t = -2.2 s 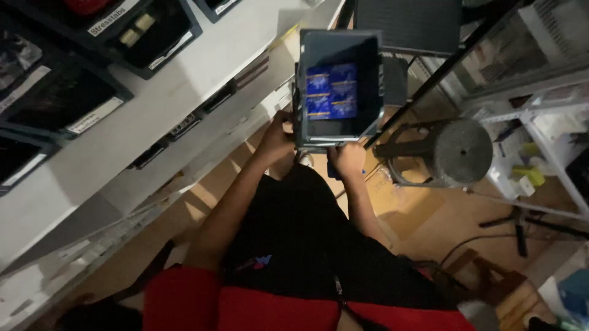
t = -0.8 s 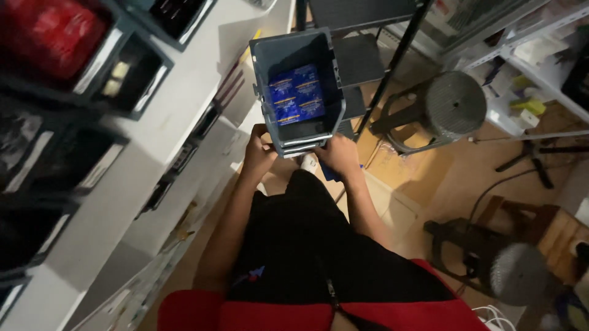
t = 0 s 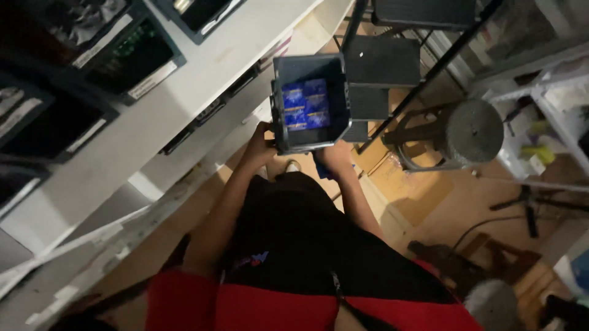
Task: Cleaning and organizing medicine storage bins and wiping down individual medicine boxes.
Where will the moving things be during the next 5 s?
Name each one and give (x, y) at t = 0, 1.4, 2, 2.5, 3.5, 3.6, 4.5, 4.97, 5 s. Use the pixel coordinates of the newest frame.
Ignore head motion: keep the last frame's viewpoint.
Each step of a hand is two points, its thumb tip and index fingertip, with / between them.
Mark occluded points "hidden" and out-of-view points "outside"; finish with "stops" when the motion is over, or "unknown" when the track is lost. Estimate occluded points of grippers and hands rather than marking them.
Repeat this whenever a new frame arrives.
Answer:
dark gray bin with blue packets: (311, 103) (262, 141) (251, 158) (251, 150) (268, 150) (268, 151) (262, 153) hidden hidden
blue cloth: (321, 169) hidden (333, 138) (314, 156) (295, 152) (294, 155) (290, 156) (285, 158) (284, 159)
left hand: (273, 135)/(268, 132) (261, 166)/(250, 163) (254, 166)/(254, 161) (239, 165)/(243, 160) (325, 157)/(310, 160) (316, 159)/(298, 162) (270, 153)/(270, 166) (264, 155)/(259, 162) (263, 155)/(259, 162)
right hand: (318, 154)/(325, 155) (312, 148)/(311, 137) (295, 152)/(286, 131) (296, 141)/(289, 121) (275, 136)/(277, 133) (276, 136)/(276, 133) (271, 140)/(272, 139) (267, 142)/(274, 145) (266, 143)/(273, 147)

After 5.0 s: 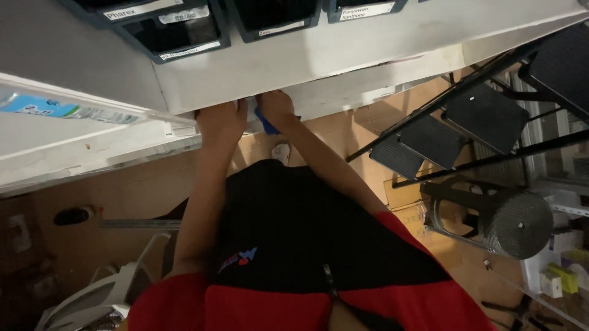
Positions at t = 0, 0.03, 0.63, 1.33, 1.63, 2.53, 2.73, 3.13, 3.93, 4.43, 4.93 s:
blue cloth: (268, 124) (268, 125) (272, 141) (271, 154) (277, 145) (271, 170) (268, 172) (269, 160) (269, 140) (265, 112) (250, 105)
left hand: (239, 99)/(232, 103) (238, 99)/(232, 103) (245, 109)/(231, 107) (245, 121)/(230, 104) (264, 122)/(246, 102) (256, 154)/(254, 144) (244, 160)/(241, 154) (223, 172)/(221, 166) (215, 161)/(216, 160) (231, 117)/(232, 116) (240, 93)/(232, 84)
right hand: (261, 98)/(266, 106) (260, 99)/(265, 107) (258, 111)/(264, 118) (247, 131)/(251, 127) (268, 116)/(260, 108) (262, 164)/(264, 150) (258, 166)/(260, 151) (259, 143)/(263, 141) (259, 133)/(262, 125) (252, 98)/(256, 93) (252, 85)/(256, 83)

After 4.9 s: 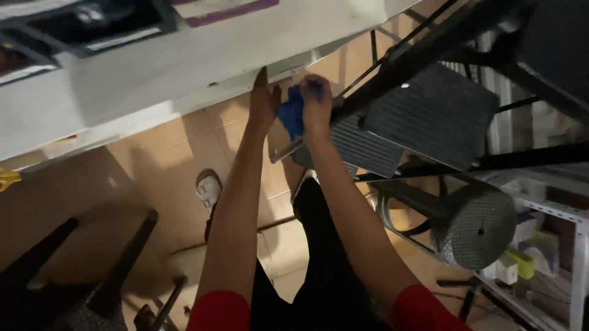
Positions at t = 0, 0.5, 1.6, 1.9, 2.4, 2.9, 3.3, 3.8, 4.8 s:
blue cloth: (294, 111) (284, 100) (274, 124) (273, 146) (299, 210) (413, 308) outside outside outside
dark gray bin with Atenolol box and blister packs: hidden hidden (320, 77) (329, 90) (388, 162) outside hidden hidden hidden
empty dark gray bin: hidden hidden (274, 86) (274, 85) (306, 125) (387, 157) (444, 115) outside outside
left hand: (277, 82)/(266, 63) (273, 87)/(268, 82) (273, 96)/(265, 100) (270, 119)/(265, 117) (294, 177)/(290, 176) (357, 202)/(348, 207) (362, 178)/(362, 167) (511, 3)/outside unknown
right hand: (301, 83)/(307, 78) (297, 75)/(300, 63) (286, 100)/(302, 100) (281, 120)/(295, 117) (311, 183)/(317, 179) (427, 287)/(422, 271) (581, 305)/outside unknown

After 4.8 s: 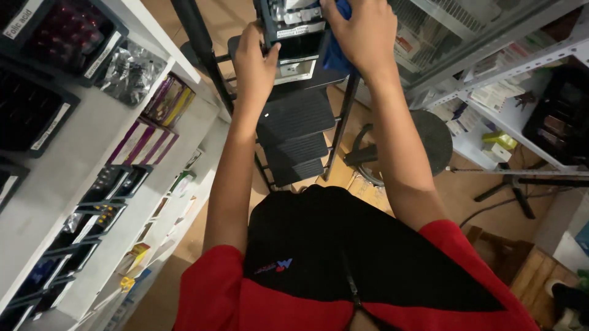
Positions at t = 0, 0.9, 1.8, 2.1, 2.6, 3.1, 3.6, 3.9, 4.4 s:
blue cloth: (337, 48) (391, 95) (365, 169) (362, 175) (347, 194) (330, 182) (330, 165) (339, 106) (350, 65)
dark gray bin with Atenolol box and blister packs: (296, 17) (399, 37) (371, 123) (364, 139) (349, 157) (327, 153) (303, 115) stops
empty dark gray bin: (294, 46) (296, 23) (308, 52) (330, 111) (330, 128) (320, 134) (305, 61) stops
white and teal aspirin box: hidden hidden hidden (280, 24) (280, 24) (280, 24) (280, 24) (249, 13) (276, 15)
left hand: (277, 47)/(266, 28) (276, 40)/(258, 40) (292, 90)/(274, 85) (304, 133)/(293, 128) (313, 140)/(302, 143) (300, 149)/(278, 138) (284, 150)/(276, 147) (279, 41)/(255, 0) (284, 45)/outside
right hand: (327, 1)/outside (406, 51)/(405, 69) (375, 146)/(376, 147) (369, 154)/(372, 157) (351, 171)/(354, 174) (327, 159)/(331, 160) (327, 146)/(326, 139) (347, 89)/(346, 79) (350, 65)/(383, 40)

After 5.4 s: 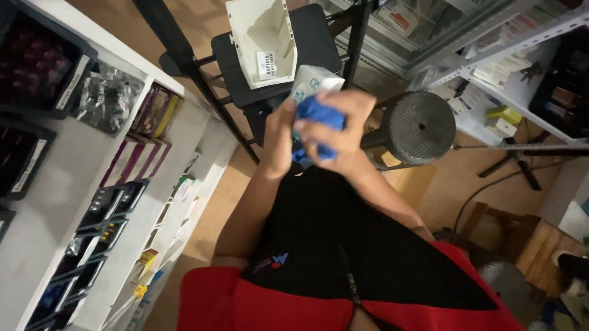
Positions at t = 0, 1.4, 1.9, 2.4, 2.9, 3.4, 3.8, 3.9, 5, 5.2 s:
blue cloth: (318, 123) (334, 130) (360, 114) (321, 127) (329, 136) (348, 133) (326, 143) (327, 146) (333, 141) (335, 142)
white and teal aspirin box: (313, 92) (298, 129) (312, 140) (296, 128) (305, 136) (301, 139) (294, 109) (296, 109) (309, 104) (310, 104)
left hand: (295, 101)/(309, 122) (284, 128)/(307, 87) (309, 159)/(323, 93) (314, 131)/(302, 73) (308, 120)/(323, 94) (295, 120)/(321, 105) (316, 104)/(297, 74) (315, 104)/(299, 76) (316, 121)/(307, 78) (315, 118)/(310, 77)
right hand: (300, 145)/(295, 127) (318, 139)/(327, 122) (349, 118)/(359, 97) (313, 130)/(307, 103) (315, 136)/(317, 105) (339, 118)/(336, 102) (309, 131)/(314, 115) (309, 131)/(314, 116) (313, 129)/(323, 111) (314, 128)/(323, 112)

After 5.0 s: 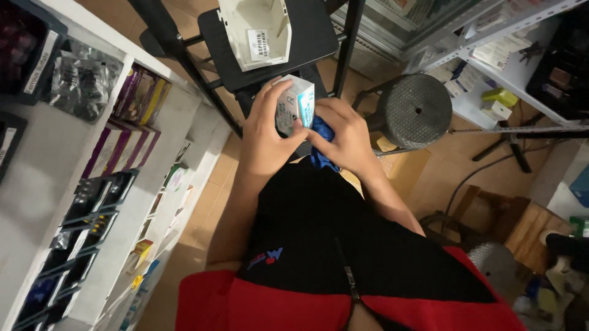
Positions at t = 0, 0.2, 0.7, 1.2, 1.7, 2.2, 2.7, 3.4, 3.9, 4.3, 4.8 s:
blue cloth: (321, 143) (322, 144) (323, 147) (326, 150) (324, 151) (325, 165) (327, 159) (324, 152) (304, 134) (297, 135) (316, 125)
white and teal aspirin box: (295, 107) (297, 106) (296, 108) (296, 113) (303, 113) (282, 101) (285, 84) (286, 45) (280, 61) (287, 64) (295, 56)
white plastic bin: (255, 31) (255, 31) (255, 31) (255, 31) (255, 31) (255, 31) (255, 31) (255, 31) (281, 54) (287, 62) (301, 64)
left hand: (303, 123)/(292, 81) (302, 120)/(295, 79) (297, 123)/(290, 80) (297, 124)/(289, 82) (316, 125)/(304, 86) (296, 108)/(270, 71) (303, 101)/(283, 63) (287, 78)/(298, 48) (272, 95)/(275, 76) (276, 100)/(281, 87) (267, 99)/(269, 74)
right hand: (300, 131)/(310, 113) (301, 130)/(310, 114) (305, 130)/(308, 117) (306, 135)/(309, 120) (316, 129)/(315, 117) (305, 149)/(303, 119) (318, 141)/(315, 122) (314, 133)/(312, 119) (291, 113)/(289, 80) (295, 108)/(297, 72) (311, 101)/(314, 74)

